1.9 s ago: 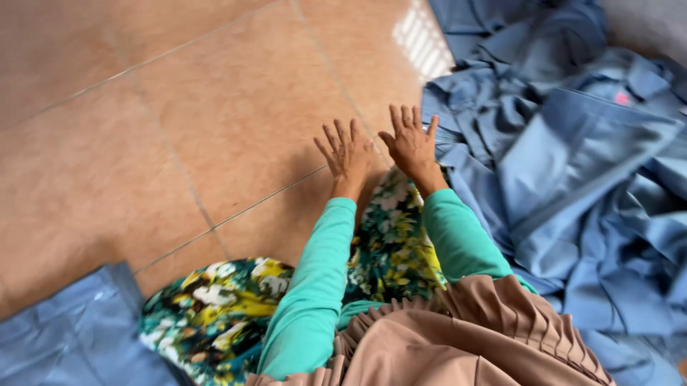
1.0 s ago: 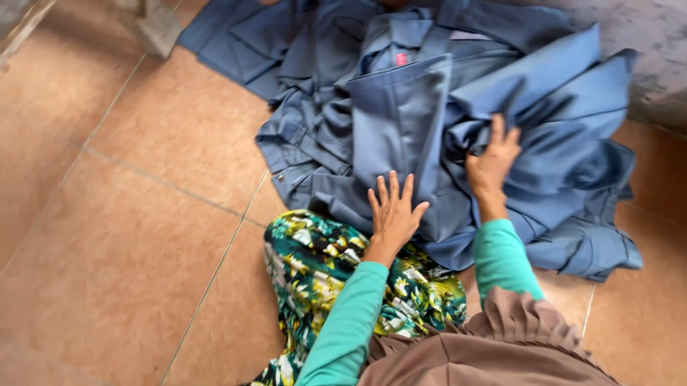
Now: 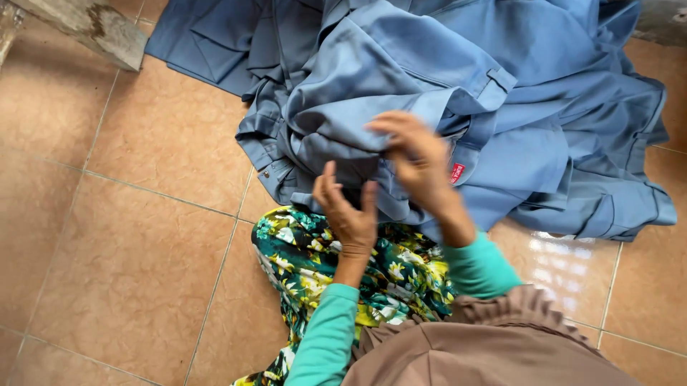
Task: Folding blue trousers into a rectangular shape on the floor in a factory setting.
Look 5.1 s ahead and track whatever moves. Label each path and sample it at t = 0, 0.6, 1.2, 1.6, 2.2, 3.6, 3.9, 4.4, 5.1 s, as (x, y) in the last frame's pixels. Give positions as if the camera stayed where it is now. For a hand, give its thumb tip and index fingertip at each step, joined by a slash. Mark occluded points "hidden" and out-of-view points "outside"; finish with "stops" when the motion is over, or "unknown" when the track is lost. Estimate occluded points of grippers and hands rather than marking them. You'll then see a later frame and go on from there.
blue trousers: (403, 96) (362, 135) (347, 144) (351, 140) (326, 182) (273, 202) (274, 200) (228, 238) (194, 269)
left hand: (373, 184)/(331, 163) (223, 186)/(218, 177) (311, 215)/(308, 205) (342, 228)/(341, 228) (202, 303)/(200, 300) (163, 302)/(172, 309) (158, 298)/(189, 298) (103, 364)/(130, 352) outside
right hand: (390, 139)/(369, 125) (346, 174)/(328, 139) (400, 198)/(353, 187) (372, 164)/(362, 160) (275, 161)/(278, 155) (210, 296)/(214, 291) (227, 286)/(232, 279) (229, 279)/(229, 274) (207, 293)/(196, 293)

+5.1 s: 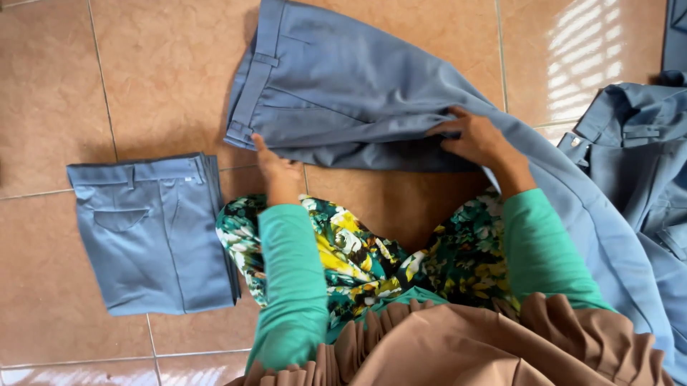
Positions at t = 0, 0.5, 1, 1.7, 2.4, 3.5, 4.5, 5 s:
blue trousers: (451, 113) (447, 114) (450, 124) (450, 123) (334, 115) (358, 110) (365, 107) (344, 100)
left hand: (250, 134)/(270, 155) (354, 162)/(345, 153) (354, 167)/(345, 174) (321, 132)/(320, 140) (242, 130)/(260, 142) (375, 135)/(385, 141) (336, 119)/(357, 122) (283, 103)/(303, 100)
right hand: (440, 143)/(428, 129) (427, 124)/(422, 114) (426, 165)/(430, 160) (422, 159)/(426, 150) (405, 137)/(398, 128) (551, 91)/(549, 84) (449, 151)/(416, 161) (532, 94)/(525, 93)

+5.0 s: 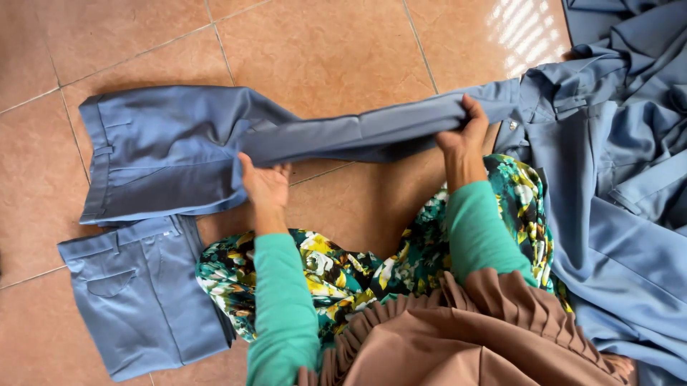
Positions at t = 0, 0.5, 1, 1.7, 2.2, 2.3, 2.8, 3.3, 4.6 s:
blue trousers: (295, 137) (278, 139) (275, 139) (275, 129) (270, 116) (276, 118) (278, 128) (278, 131) (383, 122)
left hand: (239, 152)/(260, 145) (220, 189)/(234, 181) (246, 187)/(252, 197) (279, 155)/(302, 162) (213, 126)/(213, 129) (224, 132)/(217, 140) (239, 157)/(238, 173) (236, 159)/(237, 176) (459, 144)/(452, 118)
right hand: (463, 96)/(460, 96) (453, 118)/(469, 103) (435, 120)/(431, 106) (397, 39)/(414, 43) (454, 24)/(464, 23) (447, 83)/(459, 85) (477, 120)/(482, 125) (474, 145)/(480, 118) (624, 42)/(614, 35)

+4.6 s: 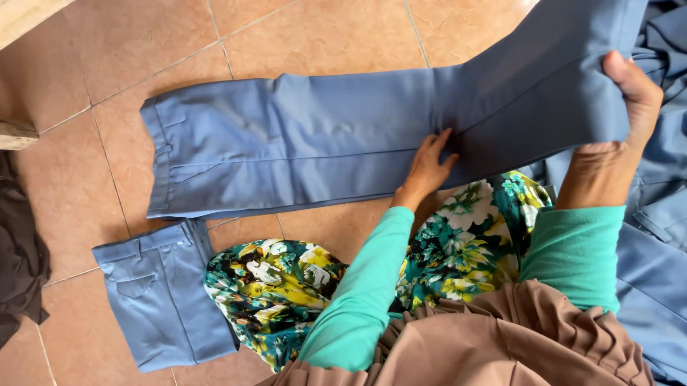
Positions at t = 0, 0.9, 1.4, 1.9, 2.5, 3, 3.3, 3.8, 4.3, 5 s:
blue trousers: (376, 134) (313, 140) (313, 141) (375, 135) (370, 133) (362, 136) (357, 140) (364, 136) (358, 134) (358, 147)
left hand: (456, 155)/(449, 128) (318, 157)/(313, 151) (318, 169)/(304, 155) (383, 171)/(375, 153) (248, 192)/(242, 198) (238, 218)/(214, 227) (273, 205)/(253, 193) (367, 184)/(357, 161) (353, 189)/(345, 170) (301, 169)/(321, 160)
right hand: (611, 58)/(602, 49) (454, 126)/(465, 106) (448, 127)/(458, 123) (440, 129)/(439, 108) (378, 181)/(376, 153) (383, 183)/(376, 158) (439, 136)/(434, 123) (523, 120)/(524, 118) (497, 123)/(509, 131) (317, 159)/(319, 142)

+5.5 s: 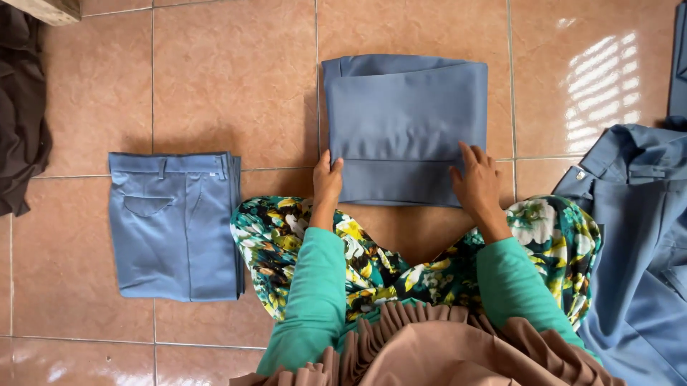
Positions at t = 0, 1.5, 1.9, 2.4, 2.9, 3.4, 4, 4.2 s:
blue trousers: (406, 131) (391, 123) (405, 121) (414, 137) (410, 128) stops
left hand: (339, 158)/(328, 150) (432, 140)/(430, 117) (396, 182)/(396, 195) (364, 197)/(323, 193) (382, 179)/(370, 159) (379, 175)/(368, 153) stops
right hand: (453, 170)/(462, 145) (437, 178)/(434, 178) (441, 181)/(445, 168) (483, 181)/(490, 165) (461, 148)/(462, 132) (387, 108)/(388, 95) (381, 98)/(385, 88) (397, 93)/(393, 61)

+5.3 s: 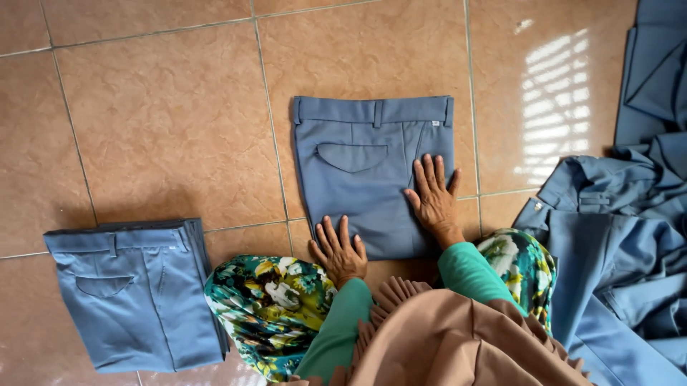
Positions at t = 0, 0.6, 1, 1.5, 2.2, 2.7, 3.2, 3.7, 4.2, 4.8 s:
blue trousers: (376, 177) (374, 173) (376, 171) (364, 195) (197, 274) (161, 278) (147, 287) (137, 305) stops
left hand: (356, 236)/(344, 216) (355, 237)/(343, 217) (380, 252)/(385, 265) (354, 266)/(345, 257) (134, 379)/(136, 347) (169, 360)/(162, 361) (154, 370)/outside (151, 291)/(107, 296) (218, 237)/(181, 228) (346, 201)/(323, 176)
right hand: (405, 190)/(415, 162) (434, 222)/(461, 196) (409, 242)/(418, 234) (433, 207)/(436, 205) (210, 238)/(207, 217) (185, 256)/(196, 231) (175, 253)/(170, 219) (173, 269)/(137, 258) (233, 233)/(226, 201) (361, 201)/(375, 167)

